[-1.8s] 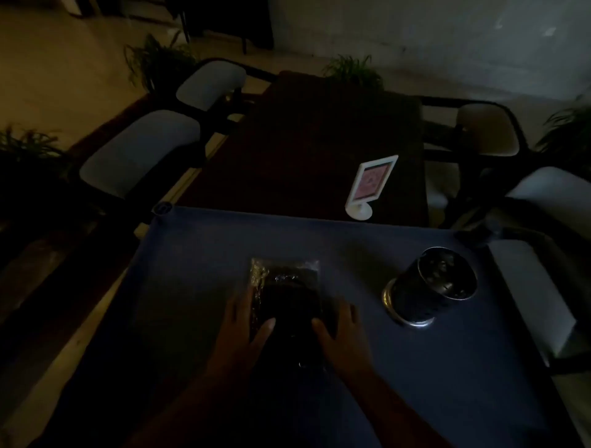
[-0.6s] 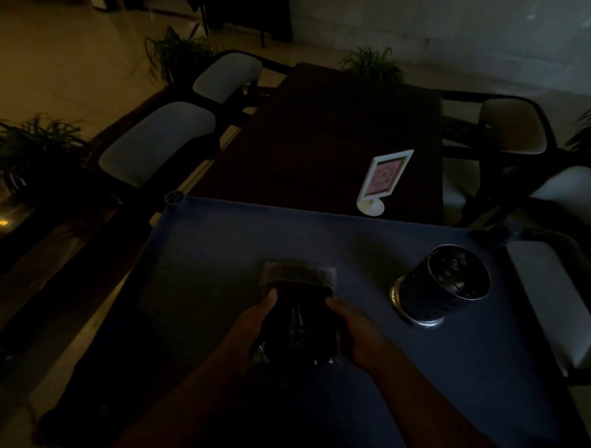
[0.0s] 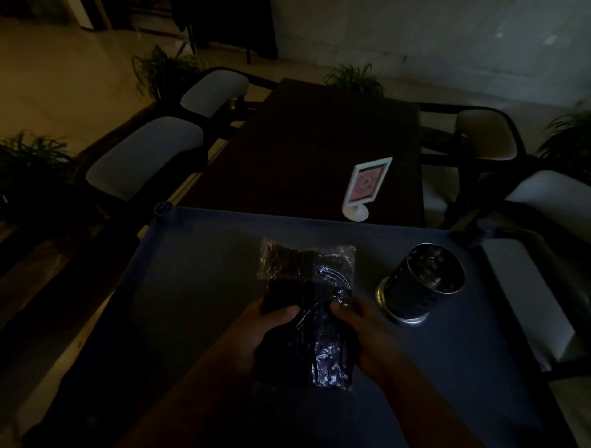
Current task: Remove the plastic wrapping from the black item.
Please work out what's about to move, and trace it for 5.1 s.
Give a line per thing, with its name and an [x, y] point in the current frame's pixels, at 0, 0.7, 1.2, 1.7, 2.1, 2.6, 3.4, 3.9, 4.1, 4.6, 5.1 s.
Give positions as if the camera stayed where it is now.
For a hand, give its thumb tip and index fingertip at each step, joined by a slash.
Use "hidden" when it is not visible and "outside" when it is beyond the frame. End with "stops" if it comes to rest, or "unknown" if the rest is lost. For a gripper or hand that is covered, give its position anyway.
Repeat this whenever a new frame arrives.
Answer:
bundle of black straws: [307, 323] [312, 310] [300, 318] [297, 268] [306, 274] [310, 306] [308, 322] [306, 325] [312, 332] [307, 335] [311, 338]
clear plastic bag: [307, 316] [312, 303] [305, 304] [306, 282] [313, 283] [312, 303] [309, 317] [307, 320] [313, 324] [308, 327] [312, 331]
left hand: [301, 312]/[302, 298] [311, 312]/[295, 286] [303, 307]/[312, 295] [309, 309]/[308, 279] [314, 295]/[311, 282] [319, 304]/[319, 282] [311, 319]/[312, 297] [309, 323]/[306, 297] [314, 327]/[311, 301] [314, 324]/[310, 296] [315, 330]/[311, 308]
right hand: [328, 310]/[323, 294] [358, 285]/[362, 260] [277, 281]/[299, 274] [270, 267]/[292, 251] [290, 252]/[302, 253] [311, 257]/[315, 262] [334, 249]/[332, 258] [342, 242]/[339, 250] [345, 236]/[343, 243] [322, 254]/[322, 258] [350, 241]/[342, 251]

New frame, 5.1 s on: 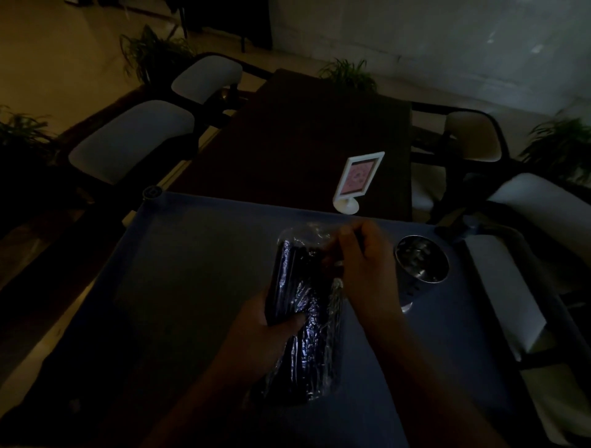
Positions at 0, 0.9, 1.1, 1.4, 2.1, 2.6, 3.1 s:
bundle of black straws: [301, 321] [308, 331] [314, 337] [317, 340] [329, 348] [330, 341] [335, 297]
clear plastic bag: [303, 314] [313, 316] [320, 319] [323, 316] [337, 321] [337, 312] [338, 266]
left hand: [306, 313]/[303, 292] [309, 324]/[304, 306] [311, 327]/[306, 310] [314, 327]/[308, 307] [329, 344]/[325, 320] [324, 346]/[321, 318] [334, 306]/[319, 270]
right hand: [343, 228]/[334, 237] [337, 202]/[336, 211] [336, 193]/[334, 203] [326, 185]/[328, 191] [318, 179]/[330, 186] [333, 148]/[337, 152] [372, 260]/[362, 243]

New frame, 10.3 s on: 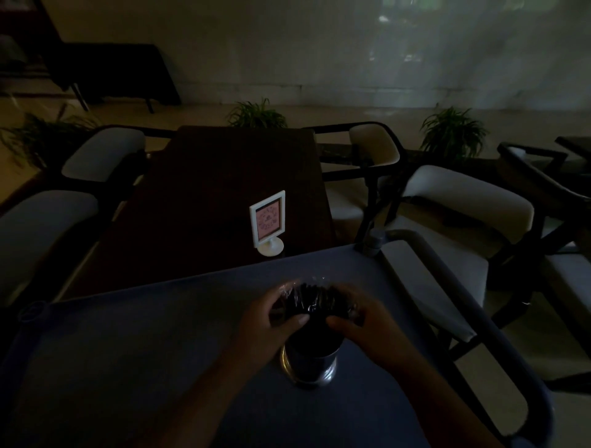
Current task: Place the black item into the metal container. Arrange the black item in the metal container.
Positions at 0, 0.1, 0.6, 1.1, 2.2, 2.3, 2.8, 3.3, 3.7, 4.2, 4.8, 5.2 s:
clear plastic bag: [314, 303] [314, 305] [315, 310] [317, 307] [321, 288] [321, 282] [333, 250] [257, 252] [127, 318] [122, 373] [152, 399] [155, 400]
left hand: [308, 315]/[302, 282] [304, 314]/[300, 286] [286, 301]/[291, 295] [277, 279]/[283, 279] [280, 244]/[277, 251] [279, 235]/[277, 239] [272, 170]/[271, 189] [182, 191]/[181, 192] [15, 287]/[34, 286] [80, 438]/[82, 438] outside outside
right hand: [328, 318]/[327, 286] [330, 317]/[329, 286] [340, 315]/[340, 292] [365, 286]/[356, 280] [376, 250]/[366, 249] [379, 241]/[369, 240] [416, 180]/[402, 189] [334, 152]/[330, 181] [197, 268]/[176, 264] [219, 412]/[177, 409] [204, 446]/[194, 446] [239, 418]/[226, 410]

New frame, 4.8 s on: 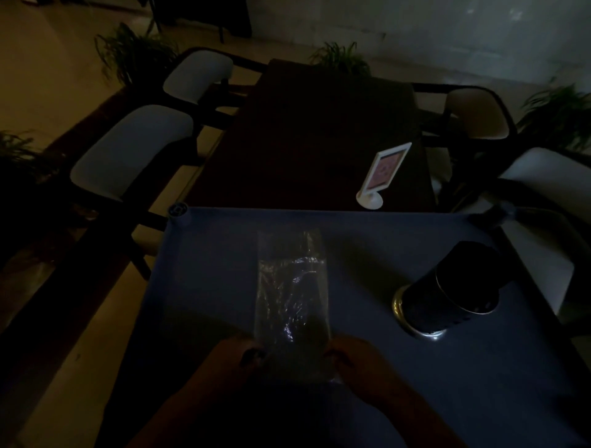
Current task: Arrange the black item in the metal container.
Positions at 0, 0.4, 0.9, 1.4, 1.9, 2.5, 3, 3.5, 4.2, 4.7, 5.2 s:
bundle of black straws: [469, 280] [469, 280] [469, 280] [469, 280] [468, 276] [464, 270] [463, 254] [480, 253] outside outside [551, 236]
clear plastic bag: [293, 307] [297, 308] [306, 303] stops
left hand: [259, 357]/[262, 348] [283, 350]/[277, 353] [391, 306]/[393, 302] [479, 298]/[472, 254] [460, 294]/[452, 253] [456, 289]/[440, 256] [453, 264]/[446, 239] [461, 261]/[449, 238] [483, 257]/[458, 215] [527, 255]/[547, 238] [553, 208]/[560, 197]
right hand: [335, 356]/[323, 354] [380, 341]/[368, 332] [486, 328]/[480, 325] [522, 300]/[529, 313] [480, 294]/[475, 254] [469, 281]/[468, 261] [468, 253]/[472, 242] [483, 240]/[499, 233] outside outside [570, 217]/[576, 217]

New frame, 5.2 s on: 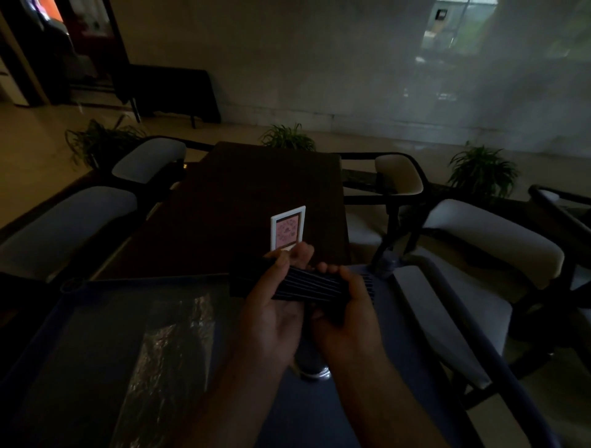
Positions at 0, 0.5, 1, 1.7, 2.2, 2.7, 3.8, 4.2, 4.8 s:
bundle of black straws: [303, 285] [285, 292] [308, 285] [326, 303] [342, 320] [358, 321] [332, 308] [327, 312] [326, 309]
left hand: [291, 261]/[299, 252] [290, 265]/[285, 269] [323, 290]/[329, 276] [321, 307]/[324, 282] [310, 319]/[318, 316] [318, 332]/[328, 331] [277, 323]/[282, 316] [330, 353]/[299, 300] [324, 316]/[319, 288]
right hand: [335, 266]/[328, 266] [332, 292]/[315, 284] [301, 298]/[298, 259] [306, 276]/[298, 267] [369, 264]/[372, 269] [359, 281]/[362, 278] [328, 296]/[339, 278] [329, 311]/[334, 299] [338, 310]/[337, 294]

